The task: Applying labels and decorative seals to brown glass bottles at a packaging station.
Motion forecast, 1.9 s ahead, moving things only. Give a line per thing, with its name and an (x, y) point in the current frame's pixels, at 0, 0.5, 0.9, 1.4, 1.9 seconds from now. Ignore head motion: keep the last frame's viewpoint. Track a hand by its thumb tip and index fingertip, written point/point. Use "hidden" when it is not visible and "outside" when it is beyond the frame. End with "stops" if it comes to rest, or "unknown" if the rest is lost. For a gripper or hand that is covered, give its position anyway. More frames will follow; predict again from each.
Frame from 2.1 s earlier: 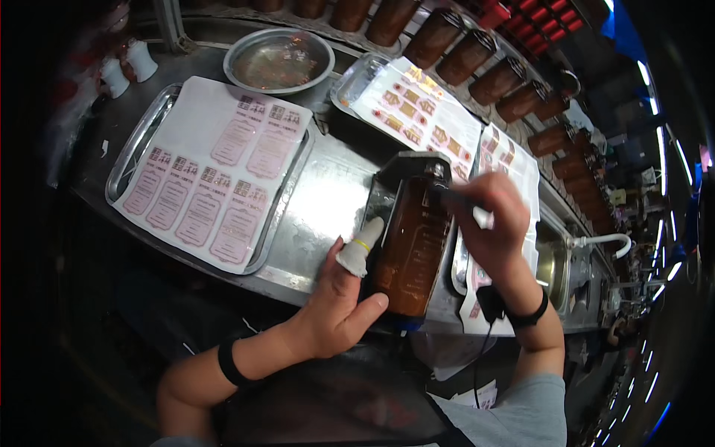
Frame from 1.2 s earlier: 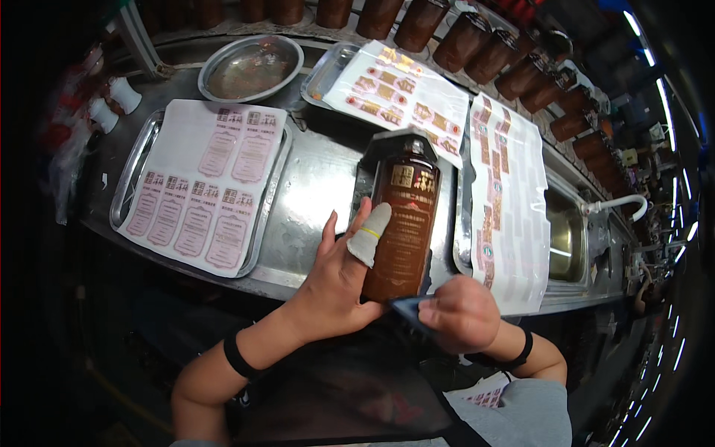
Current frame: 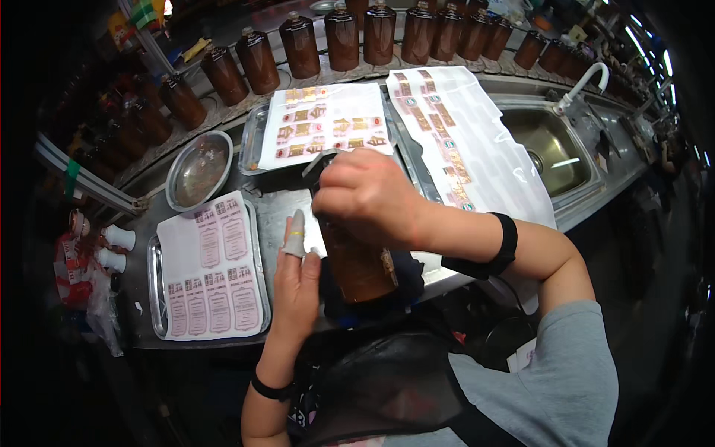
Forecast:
brown glass bottle with gold text label: (357, 248) (348, 225) (354, 235) (350, 229) (370, 232)
small blue squeegee card: hidden (375, 294) (365, 187) (410, 201) hidden
left hand: (314, 252)/(301, 218) (350, 292)/(344, 249) (316, 217)/(312, 198) (318, 160)/(316, 161) (338, 163)/(330, 159)
right hand: (341, 214)/(334, 204) (371, 279)/(364, 261) (356, 198)/(362, 179) (408, 177)/(399, 172) (391, 294)/(379, 237)

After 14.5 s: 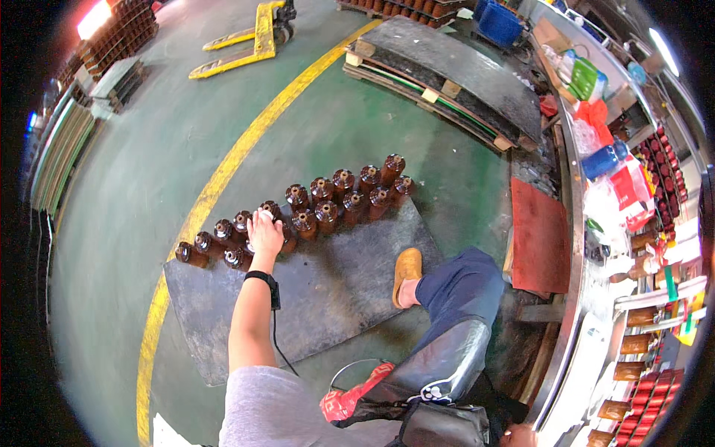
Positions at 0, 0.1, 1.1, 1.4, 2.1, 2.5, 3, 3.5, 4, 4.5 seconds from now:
brown glass bottle: hidden hidden hidden hidden (621, 397) (622, 410) outside outside stops
left hand: (279, 223)/(263, 212) (288, 220)/(272, 208) (438, 209)/(428, 195) (580, 334)/(586, 319) (627, 400)/(645, 377) (627, 416)/(640, 399) outside outside outside outside

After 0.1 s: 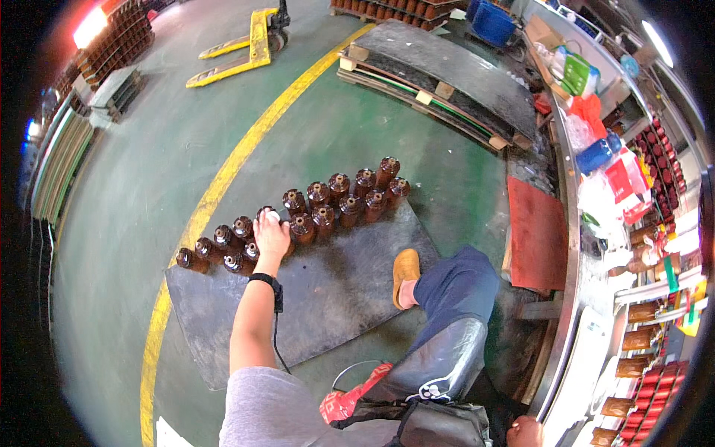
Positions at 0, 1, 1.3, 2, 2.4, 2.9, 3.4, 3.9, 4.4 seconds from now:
brown glass bottle: hidden hidden hidden (625, 391) (626, 404) outside outside stops
left hand: (286, 225)/(270, 213) (432, 209)/(422, 195) (578, 328)/(583, 313) (631, 394)/(649, 370) (631, 410)/(644, 393) outside outside outside outside

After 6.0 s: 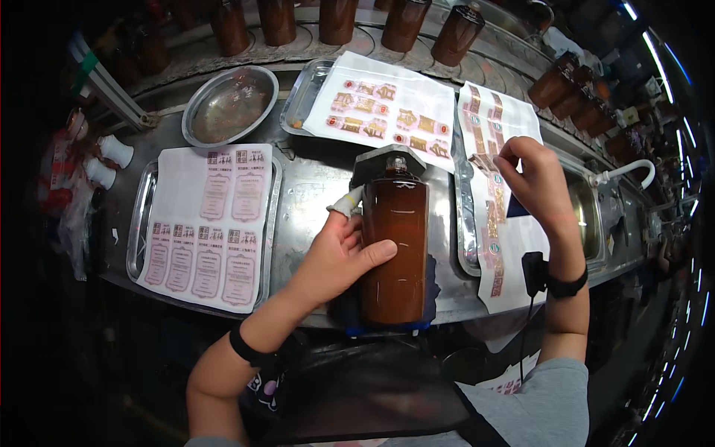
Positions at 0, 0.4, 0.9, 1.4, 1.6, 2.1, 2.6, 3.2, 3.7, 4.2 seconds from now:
small blue squeegee card: (517, 206) (525, 257) (460, 244) (452, 259) (450, 258) hidden hidden hidden hidden hidden
gold character decal with red emblem: (483, 164) (446, 245) (408, 239) (407, 236) stops
left hand: (397, 244)/(371, 192) (383, 222)/(358, 179) (403, 271)/(362, 202) (402, 268)/(363, 203) (404, 267)/(364, 200) (403, 268)/(365, 202) (401, 268)/(364, 206) (399, 266)/(358, 201) (399, 263)/(358, 201) (398, 264)/(364, 203)
right hand: (501, 162)/(508, 161) (472, 223)/(477, 204) (418, 202)/(426, 193) (411, 205)/(430, 196) (408, 203)/(430, 195) (406, 224)/(430, 196) (406, 219)/(429, 197) (406, 192)/(425, 194) (420, 183)/(421, 190) (401, 199)/(427, 195)

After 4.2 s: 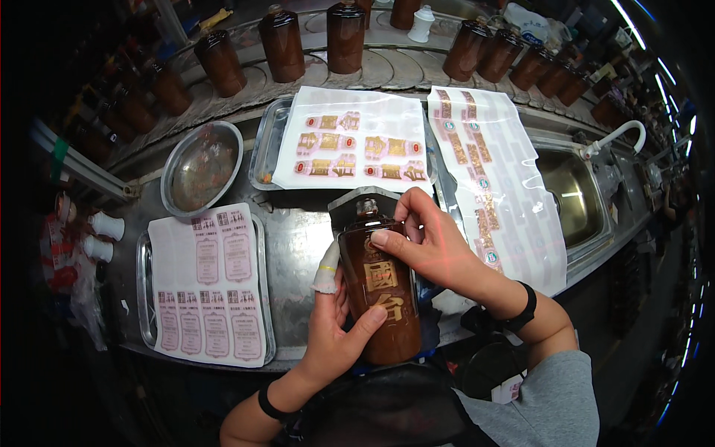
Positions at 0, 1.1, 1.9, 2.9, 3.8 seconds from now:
left hand: (382, 308)/(341, 246) (376, 308)/(337, 246) (375, 309)/(340, 248) (373, 274)/(346, 229) (392, 328)/(344, 258)
right hand: (375, 240)/(406, 224) (399, 296)/(413, 228) unknown

